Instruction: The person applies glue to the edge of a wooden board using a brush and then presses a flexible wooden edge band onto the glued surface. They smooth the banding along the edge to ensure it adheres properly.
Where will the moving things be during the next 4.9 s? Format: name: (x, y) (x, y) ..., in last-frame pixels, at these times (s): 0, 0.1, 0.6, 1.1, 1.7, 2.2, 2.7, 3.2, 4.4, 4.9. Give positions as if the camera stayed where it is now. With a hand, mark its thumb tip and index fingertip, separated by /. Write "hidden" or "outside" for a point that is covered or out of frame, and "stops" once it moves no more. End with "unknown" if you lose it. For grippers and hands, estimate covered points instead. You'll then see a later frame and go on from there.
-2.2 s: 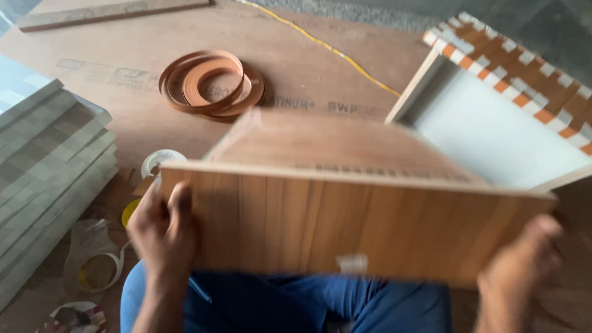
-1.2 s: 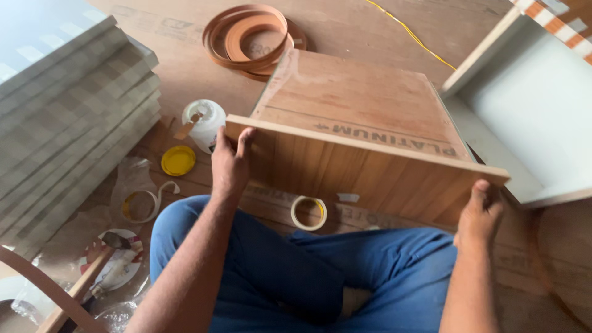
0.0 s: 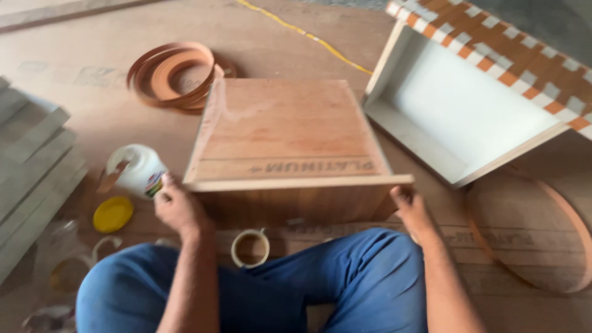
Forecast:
plywood drawer with wood-grain front: (289, 148) (283, 152) (297, 142) (286, 145) (279, 126) stops
white-lined drawer with taped front: (472, 93) (472, 93) (472, 93) (457, 75) (470, 81) (478, 93) (468, 109) stops
loose wood-grain edge band strip: (529, 231) (529, 231) (529, 231) (529, 231) (529, 231) (529, 231) (529, 231) (506, 242) (361, 193) (362, 194)
left hand: (164, 175)/(180, 186) (163, 177)/(177, 183) (195, 168)/(202, 176) (187, 172)/(194, 181) (470, 28)/(425, 35) (467, 42)/(447, 29) (292, 160)/(284, 159) (298, 205)/(300, 195) (257, 178)/(258, 174) (273, 186)/(273, 180)
right hand: (395, 189)/(394, 189) (386, 199)/(384, 197) (380, 200)/(386, 187) (468, 57)/(507, 14) (551, 59)/(569, 69) (563, 54)/(584, 71) (591, 184)/outside (451, 235)/(453, 234) (370, 189)/(373, 183) (371, 189)/(372, 183)

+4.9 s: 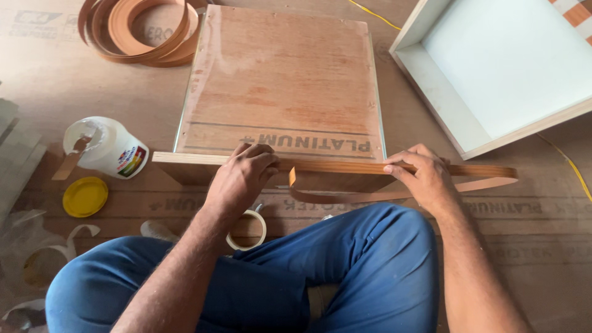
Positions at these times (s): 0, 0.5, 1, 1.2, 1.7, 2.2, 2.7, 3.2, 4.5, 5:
loose wood-grain edge band strip: (375, 172) (371, 166) (382, 171) (384, 170) (377, 165) (369, 167) (369, 163) (368, 168) (386, 165) (379, 134)
left hand: (275, 169)/(274, 161) (275, 168)/(273, 163) (273, 168)/(280, 161) (270, 168)/(281, 161) (266, 170)/(283, 160) (273, 167)/(282, 160) (272, 168)/(280, 160) (266, 166)/(272, 161) (276, 168)/(277, 157) (370, 233)/(364, 171)
right hand: (387, 169)/(389, 161) (387, 175)/(387, 161) (394, 176)/(396, 169) (394, 180)/(402, 172) (387, 162)/(413, 162) (370, 166)/(419, 167) (374, 159)/(418, 160) (379, 162)/(408, 165) (384, 172)/(414, 158) (427, 206)/(430, 192)

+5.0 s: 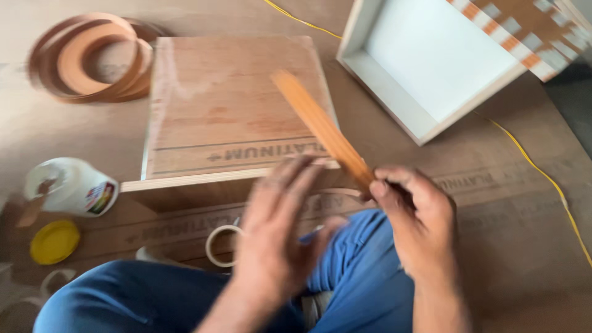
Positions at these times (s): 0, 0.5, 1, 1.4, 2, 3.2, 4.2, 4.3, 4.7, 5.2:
loose wood-grain edge band strip: (328, 134) (274, 230) (236, 278) (255, 252) (308, 236) (433, 183) (286, 221) stops
flat brown glue spreader: (34, 205) (34, 205) (34, 205) (34, 205) (34, 205) (34, 205) (34, 205) (34, 205) (34, 205) (28, 185)
left hand: (328, 218)/(309, 164) (346, 241)/(307, 177) (322, 237)/(315, 216) (307, 217)/(314, 211) (342, 234)/(340, 202) (289, 232)/(281, 234) (358, 272)/(351, 227) (328, 270)/(324, 227) (30, 210)/outside (7, 190)/(9, 192)
right hand: (376, 189)/(378, 177) (362, 232)/(364, 212) (335, 216)/(325, 198) (330, 221)/(330, 217) (352, 233)/(354, 198) (458, 258)/(457, 242) (348, 252)/(311, 198) (397, 227)/(340, 181) (265, 182)/(272, 166) (256, 176)/(265, 164)

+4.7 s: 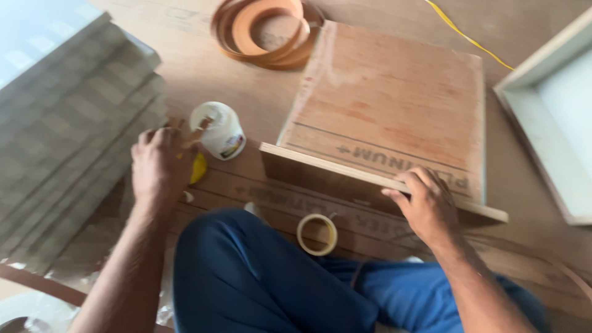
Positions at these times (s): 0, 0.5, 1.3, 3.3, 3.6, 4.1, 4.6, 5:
loose wood-grain edge band strip: (518, 250) (518, 250) (518, 250) outside outside outside hidden outside
flat brown glue spreader: (196, 133) (195, 123) (193, 126) hidden (220, 136) stops
left hand: (200, 145)/(180, 129) (190, 125)/(189, 126) (184, 127)/(182, 120) unknown
right hand: (385, 191)/(398, 178) (377, 182)/(391, 173) (358, 207)/(380, 163) outside (492, 272)/(497, 270) outside (561, 292)/outside (502, 206)/(504, 197)

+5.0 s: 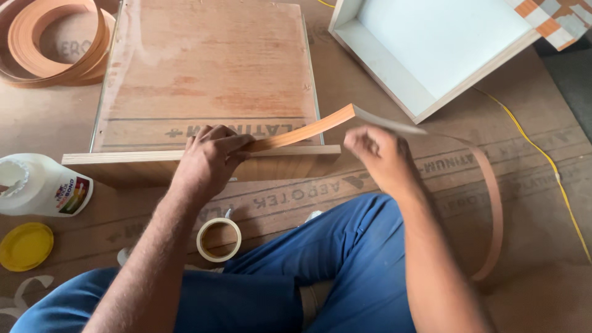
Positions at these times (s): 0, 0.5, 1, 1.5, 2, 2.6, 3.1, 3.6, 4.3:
loose wood-grain edge band strip: (370, 117) (333, 153) (341, 152) (343, 152) (327, 150) (340, 151) (341, 151) (339, 152) (319, 152)
left hand: (248, 155)/(250, 138) (247, 159)/(249, 146) (244, 163)/(242, 147) (242, 163)/(242, 148) (255, 192)/(245, 146) (217, 156)/(225, 151) (214, 160)/(230, 148) (216, 161)/(230, 149) (226, 184)/(228, 149)
right hand: (349, 144)/(350, 135) (346, 156)/(342, 141) (344, 162)/(344, 147) (341, 161)/(345, 146) (338, 156)/(340, 143) (341, 159)/(343, 146) (339, 166)/(347, 153) (346, 164)/(353, 144) (313, 179)/(321, 145)

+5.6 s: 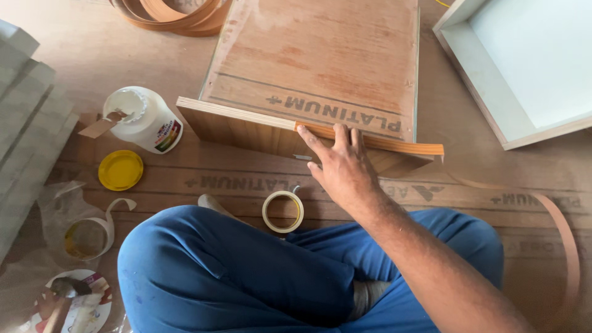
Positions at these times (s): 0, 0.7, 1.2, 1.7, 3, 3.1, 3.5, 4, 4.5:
loose wood-grain edge band strip: (426, 150) (430, 149) (437, 148) (434, 146) (473, 115) (476, 106) (474, 129) (470, 148) (470, 148)
flat brown glue spreader: (101, 125) (101, 125) (101, 125) (101, 125) (101, 125) (101, 125) (101, 125) (93, 109) (86, 128)
blue pen: hidden (275, 134) (277, 136) (272, 138) (306, 182) (299, 182) (277, 170) stops
left hand: (136, 179)/(129, 157) (288, 124)/(286, 116) (289, 135)/(290, 122) (287, 140)/(287, 128) (288, 191)/(285, 186) (279, 182)/(280, 180) (262, 168)/(255, 165) (91, 102)/(78, 110) (72, 133)/(86, 133)
right hand: (309, 168)/(299, 126) (311, 165)/(298, 124) (309, 166)/(298, 123) (308, 164)/(300, 125) (432, 125)/(420, 114) (453, 122)/(449, 107) (448, 170)/(438, 160) (400, 166)/(410, 145) (374, 163)/(391, 150)

